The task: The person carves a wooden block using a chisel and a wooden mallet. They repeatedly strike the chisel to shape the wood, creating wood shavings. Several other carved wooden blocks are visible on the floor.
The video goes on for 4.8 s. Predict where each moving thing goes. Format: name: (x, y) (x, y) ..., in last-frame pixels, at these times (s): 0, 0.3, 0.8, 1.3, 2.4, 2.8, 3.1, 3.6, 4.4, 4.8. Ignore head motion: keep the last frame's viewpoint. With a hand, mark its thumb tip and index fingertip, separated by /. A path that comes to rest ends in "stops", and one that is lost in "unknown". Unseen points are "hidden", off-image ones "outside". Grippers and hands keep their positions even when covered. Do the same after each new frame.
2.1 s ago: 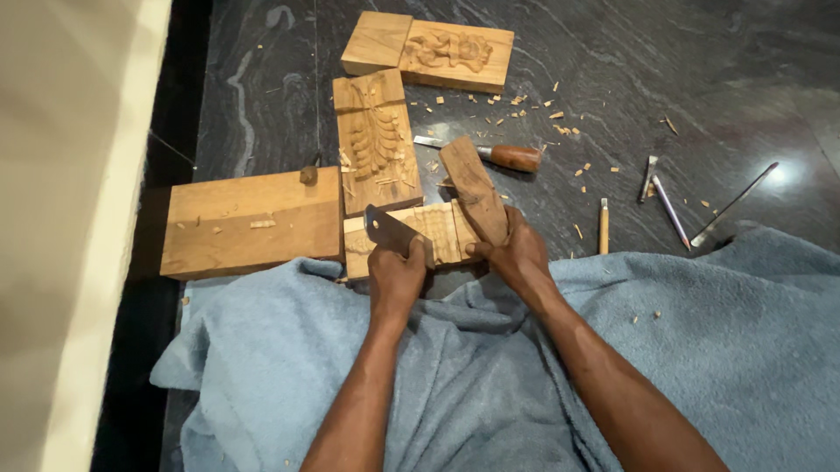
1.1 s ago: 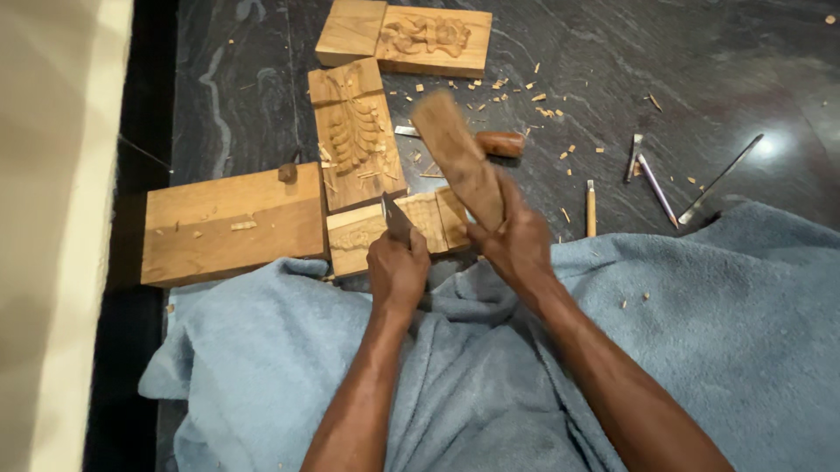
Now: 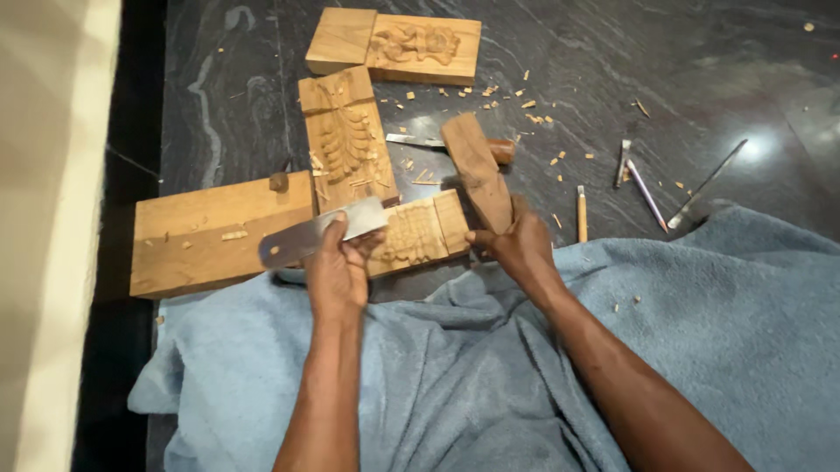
wide flat metal chisel blade: (323, 232) (295, 232) (352, 227) (384, 228) (313, 228) (318, 196) (410, 186) (468, 226) (466, 223) (463, 221)
brown wooden block mallet: (479, 176) (461, 175) (465, 180) (486, 147) (503, 168) (470, 181) (478, 177) (575, 199) (559, 199) (559, 200)
left hand: (343, 217)/(349, 210) (322, 219)/(313, 203) (357, 217)/(362, 204) (399, 220)/(392, 207) (314, 213)/(329, 204) (308, 159)/(305, 162) (422, 187)/(406, 160) (500, 221)/(474, 177) (493, 211)/(470, 177) (488, 209)/(472, 182)
right hand: (470, 235)/(493, 205) (451, 231)/(485, 207) (451, 229)/(475, 214) (465, 210)/(495, 188) (489, 232)/(509, 197) (458, 233)/(478, 219) (476, 225)/(482, 213) (550, 254)/(566, 252) (539, 258)/(560, 249) (541, 258)/(560, 251)

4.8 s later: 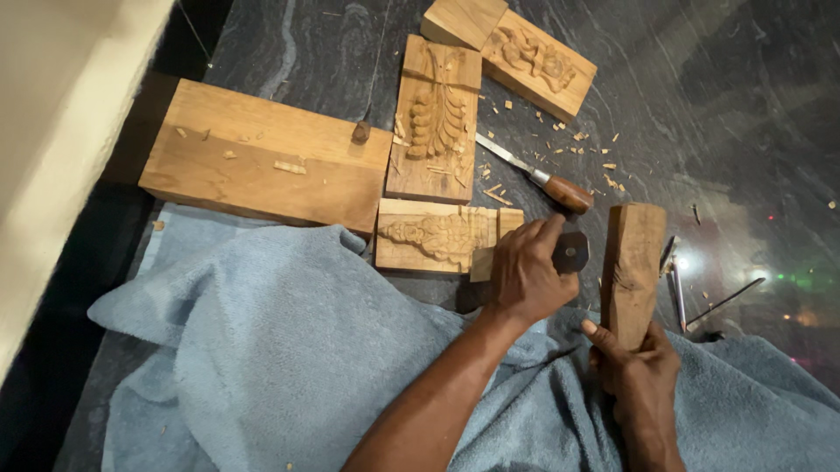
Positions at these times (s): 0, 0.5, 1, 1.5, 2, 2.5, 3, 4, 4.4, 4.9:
wide flat metal chisel blade: (533, 258) (536, 258) (531, 257) (528, 258) (528, 257) (523, 253) (522, 254) (512, 255) (512, 252) (517, 249)
brown wooden block mallet: (631, 279) (664, 279) (675, 276) (753, 272) (671, 249) (623, 253) (779, 305) (758, 255) (708, 241) (601, 255)
left hand: (566, 258)/(562, 226) (565, 257)/(564, 224) (561, 255)/(559, 238) (558, 254)/(552, 237) (555, 253)/(546, 237) (554, 248)/(545, 238) (551, 249)/(542, 240) (540, 247)/(531, 241) (539, 245)/(534, 233) (544, 247)/(538, 233)
right hand: (590, 326)/(606, 325) (610, 320)/(625, 322) (612, 317)/(636, 322) (650, 318)/(700, 312) (626, 309)/(696, 267) (609, 309)/(683, 266) (684, 323)/(744, 321) (663, 299)/(760, 264) (634, 302)/(715, 262) (601, 309)/(668, 250)

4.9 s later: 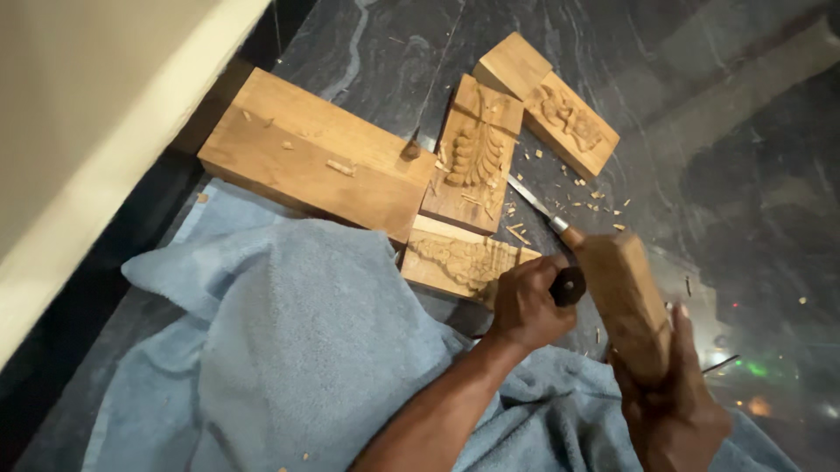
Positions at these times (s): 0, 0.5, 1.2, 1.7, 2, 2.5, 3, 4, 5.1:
wide flat metal chisel blade: (546, 287) (563, 305) (549, 292) (543, 288) (544, 288) (539, 283) (567, 303) (552, 288) (550, 286)
brown wooden block mallet: (629, 309) (687, 334) (655, 332) (654, 331) (653, 330) (772, 348) (713, 341) (687, 331) (755, 315)
left hand: (573, 290)/(570, 277) (608, 311)/(593, 303) (584, 284)/(573, 289) (580, 277)/(571, 284) (579, 278)/(572, 282) (569, 275)/(570, 260) (604, 312)/(598, 254) (580, 290)/(582, 253) (577, 289)/(578, 260)
right hand: (619, 361)/(697, 317) (614, 366)/(671, 351) (596, 370)/(661, 340) (594, 369)/(660, 338) (593, 370)/(660, 338) (685, 372)/(772, 381) (627, 363)/(672, 365) (612, 363)/(671, 348) (663, 349)/(736, 340)

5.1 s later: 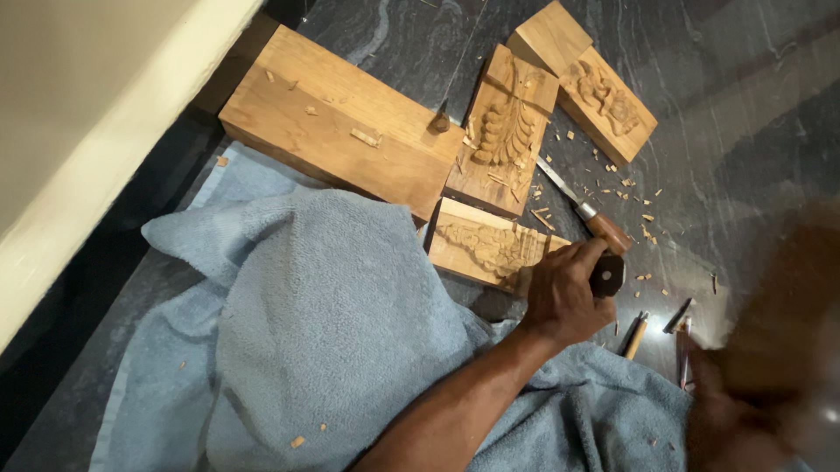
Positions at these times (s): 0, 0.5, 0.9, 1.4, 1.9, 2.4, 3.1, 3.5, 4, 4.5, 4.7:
wide flat metal chisel blade: (574, 278) (572, 279) (571, 278) (572, 280) (574, 280) (584, 302) (572, 283) (594, 261) (509, 220) (492, 229) (494, 245)
brown wooden block mallet: (785, 321) (808, 360) (818, 388) (777, 326) (797, 365) (746, 323) (777, 347) (703, 318) (601, 290) (588, 289) (590, 289)
left hand: (601, 283)/(605, 253) (598, 282)/(601, 261) (601, 279)/(601, 262) (602, 291)/(606, 259) (604, 281)/(607, 256) (621, 311)/(620, 275) (597, 290)/(600, 267) (591, 241)/(585, 227) (513, 171)/(516, 177) (513, 242)/(493, 247) (519, 255)/(498, 259)
right hand: (683, 349)/(761, 345) (676, 358)/(760, 347) (665, 356)/(760, 338) (679, 369)/(812, 352) (700, 370)/(817, 365) (653, 364)/(770, 335) (666, 381)/(786, 375) (629, 354)/(699, 337) (568, 326)/(596, 308) (562, 334)/(595, 308) (563, 333)/(598, 309)

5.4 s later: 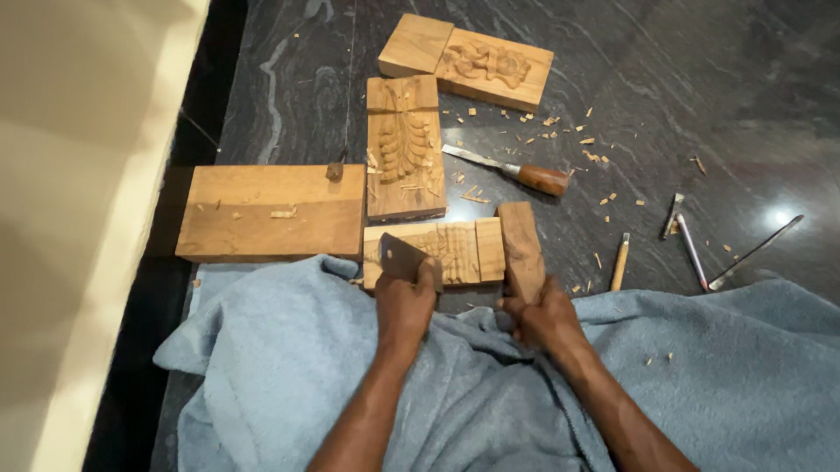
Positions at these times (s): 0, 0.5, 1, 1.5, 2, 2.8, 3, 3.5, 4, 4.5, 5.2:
wide flat metal chisel blade: (408, 262) (413, 262) (418, 262) (417, 263) (416, 261) (421, 262) (422, 261) (420, 261) (426, 266) (371, 264) (398, 244)
brown wooden block mallet: (522, 254) (520, 251) (520, 253) (709, 133) (825, 163) (641, 117) (653, 119) (439, 207) (442, 233) (496, 204) (524, 186)
pale wooden block with tapered figure carving: (433, 253) (433, 253) (433, 253) (433, 253) (433, 253) (433, 253) (433, 253) (433, 253) (433, 253) (427, 252) (429, 233)
left hand: (428, 261)/(421, 279) (433, 263)/(429, 275) (439, 261)/(436, 276) (437, 263)/(436, 275) (434, 262)/(432, 267) (438, 263)/(433, 271) (440, 264)/(434, 272) (439, 264)/(435, 271) (444, 263)/(439, 271) (392, 253)/(388, 246) (418, 241)/(420, 261)
right hand: (503, 300)/(525, 285) (499, 296)/(522, 281) (500, 297)/(522, 281) (593, 233)/(639, 204) (731, 198)/(749, 186) (570, 233)/(664, 162) (574, 232)/(670, 169) (521, 241)/(515, 185) (518, 249)/(497, 197) (485, 257)/(520, 235) (489, 232)/(513, 226)

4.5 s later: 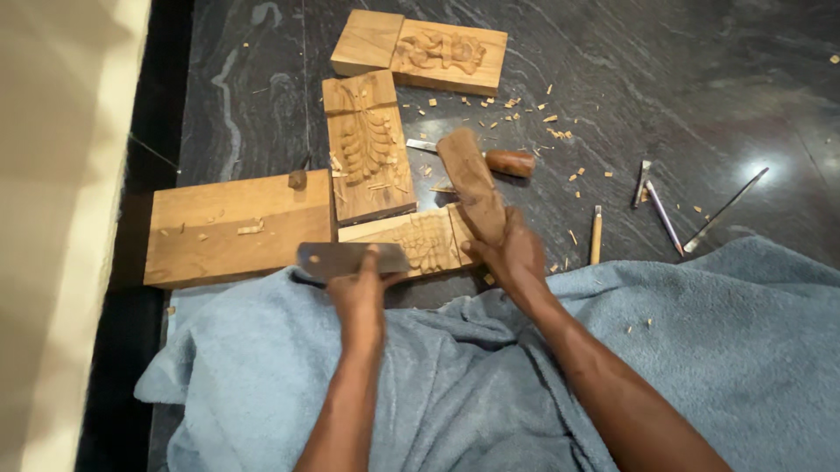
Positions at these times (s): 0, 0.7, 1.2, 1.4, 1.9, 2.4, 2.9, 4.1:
wide flat metal chisel blade: (353, 260) (380, 237) (392, 236) (394, 236) (387, 234) (396, 227) (397, 227) (379, 229)
brown wooden block mallet: (472, 187) (499, 167) (488, 170) (486, 169) (484, 168) (482, 170) (405, 105) (429, 159)
pale wooden block with tapered figure carving: (409, 243) (410, 224) (406, 228) (405, 227) (405, 227) (403, 226) (412, 226) (412, 226)
left hand: (372, 246)/(369, 240) (398, 232)/(403, 252) (414, 234)/(411, 248) (415, 234)/(413, 251) (408, 231)/(405, 255) (415, 230)/(409, 245) (416, 230)/(410, 242) (392, 221)/(389, 216)
right hand: (467, 242)/(499, 216) (469, 216)/(493, 209) (463, 218)/(484, 208) (462, 219)/(485, 206) (463, 219)/(491, 207) (464, 220)/(492, 207) (458, 193)/(482, 137) (490, 219)/(489, 145)

